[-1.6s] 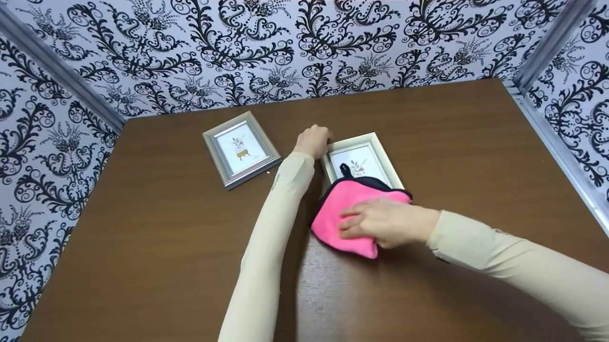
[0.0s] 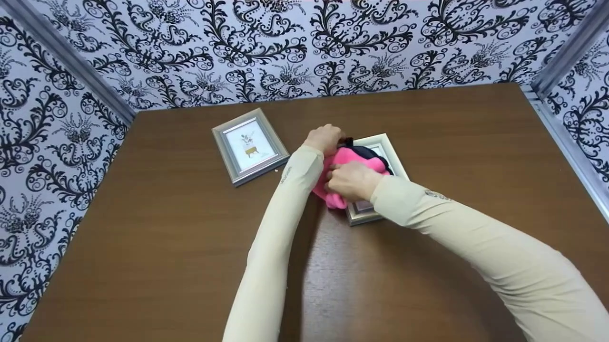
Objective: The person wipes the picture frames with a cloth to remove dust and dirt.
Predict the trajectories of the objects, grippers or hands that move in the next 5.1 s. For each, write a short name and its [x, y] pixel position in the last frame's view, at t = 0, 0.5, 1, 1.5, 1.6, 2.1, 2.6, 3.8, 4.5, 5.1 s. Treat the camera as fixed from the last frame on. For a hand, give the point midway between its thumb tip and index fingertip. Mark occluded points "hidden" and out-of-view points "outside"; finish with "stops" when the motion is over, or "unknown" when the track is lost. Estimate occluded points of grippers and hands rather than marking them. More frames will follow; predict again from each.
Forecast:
pink cloth with black trim: hidden [363, 212] [350, 180] [358, 211] [360, 210] [411, 168] [430, 146] [358, 173] [375, 156] [378, 155]
cream picture frame: [373, 178] [375, 177] [374, 177] [374, 177] [374, 176] [376, 178] [373, 179] [381, 203] [376, 201] [376, 200]
left hand: [344, 148] [337, 149] [340, 149] [340, 149] [340, 149] [344, 168] [372, 219] [355, 233] stops

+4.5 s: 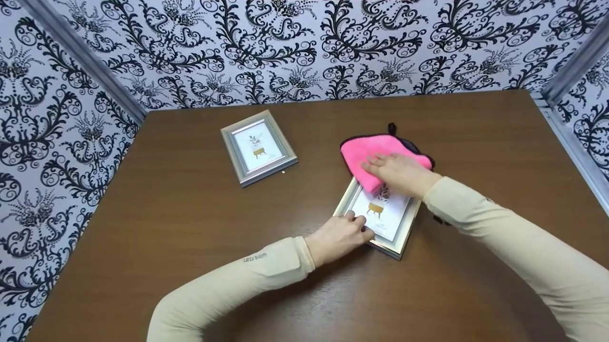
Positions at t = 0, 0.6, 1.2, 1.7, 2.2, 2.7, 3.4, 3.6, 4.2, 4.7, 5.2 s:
pink cloth with black trim: [383, 160] [385, 159] [368, 179] [383, 157] [377, 140] [347, 172] [361, 154] [347, 172] [370, 145] [408, 133] [463, 131]
cream picture frame: [383, 204] [382, 203] [382, 204] [382, 204] [381, 204] [381, 203] [382, 203] [383, 204] [382, 203] [373, 183] [368, 143]
left hand: [363, 236] [362, 237] [364, 237] [364, 237] [365, 236] [364, 236] [364, 236] [364, 237] [364, 237] [360, 215] [367, 172]
right hand: [375, 175] [381, 176] [374, 196] [386, 172] [369, 159] [347, 191] [355, 176] [349, 195] [365, 160] [414, 132] [476, 125]

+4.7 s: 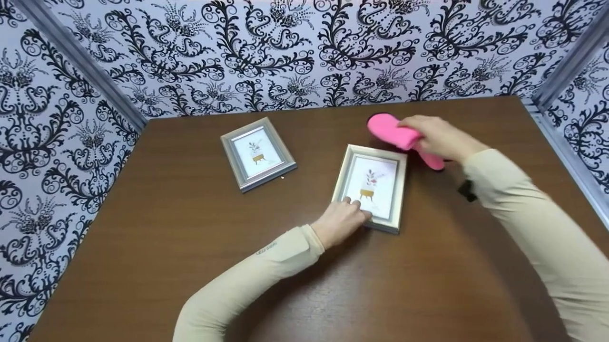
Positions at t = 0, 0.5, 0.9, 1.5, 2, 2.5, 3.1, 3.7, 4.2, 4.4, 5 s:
pink cloth with black trim: [404, 138] [457, 135] [466, 139] [464, 142] [464, 133] [448, 141] [452, 148] [449, 151] [426, 156] [400, 157] [368, 181]
cream picture frame: [371, 186] [368, 150] [385, 137] [415, 130] [428, 144] stops
gray-beige picture frame: [257, 153] [257, 153] [257, 153] [257, 153] [257, 153] [257, 153] [268, 159] [329, 188] [366, 221] [371, 228] [371, 228]
left hand: [359, 219] [365, 176] [382, 164] [419, 159] [373, 165] [278, 179] [270, 194] [318, 229] [350, 264] [355, 272] [349, 267]
right hand: [410, 137] [469, 129] [479, 134] [478, 138] [483, 131] [468, 137] [471, 145] [467, 147] [441, 150] [414, 156] [374, 187]

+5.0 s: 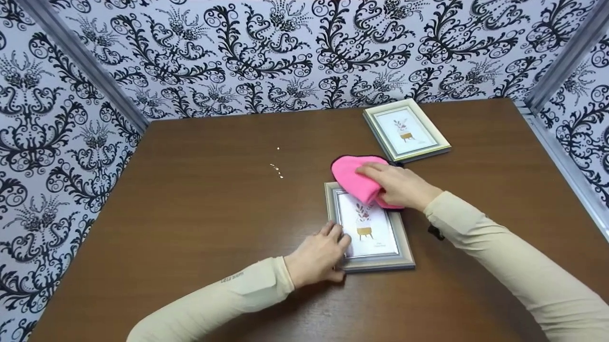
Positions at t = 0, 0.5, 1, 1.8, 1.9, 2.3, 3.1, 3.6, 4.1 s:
pink cloth with black trim: [364, 180] [359, 175] [331, 180] [368, 166] [355, 168] [338, 173] [354, 169] [347, 170] [381, 172]
right hand: [370, 185] [356, 182] [333, 187] [367, 179] [355, 180] [345, 181] [351, 181] [351, 179] [376, 180]

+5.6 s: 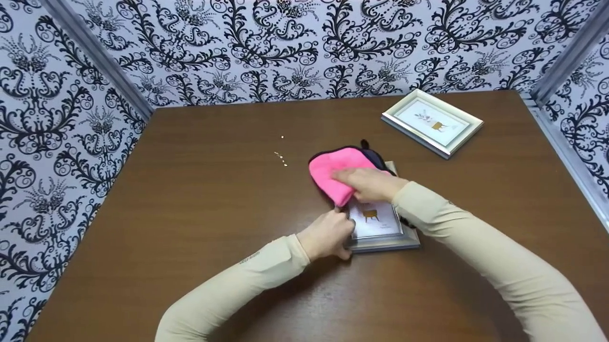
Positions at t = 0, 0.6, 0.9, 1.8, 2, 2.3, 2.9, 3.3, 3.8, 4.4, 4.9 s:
pink cloth with black trim: [345, 173] [390, 167] [398, 163] [424, 203] [425, 206] [415, 189] [395, 152] [406, 175] [424, 209] [422, 210] [401, 175]
gray-beige picture frame: [373, 207] [373, 207] [373, 206] [369, 191] stops
left hand: [348, 247] [350, 247] [351, 246] [351, 232] stops
right hand: [345, 185] [386, 177] [396, 167] [422, 203] [425, 214] [415, 188] [397, 149] [407, 183] [424, 216] [423, 227] [402, 186]

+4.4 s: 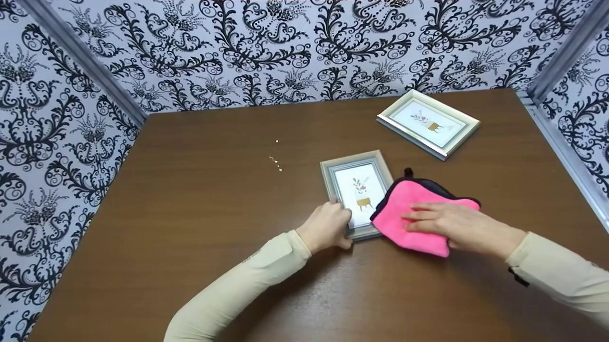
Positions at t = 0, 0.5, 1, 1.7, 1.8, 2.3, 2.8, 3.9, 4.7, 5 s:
pink cloth with black trim: [419, 215] [397, 179] [386, 157] [413, 208] [415, 208] [397, 179] [386, 159] [352, 173] [385, 170] [384, 170]
right hand: [420, 232] [398, 190] [385, 166] [411, 224] [414, 226] [395, 193] [378, 170] [355, 189] [381, 191] [379, 193]

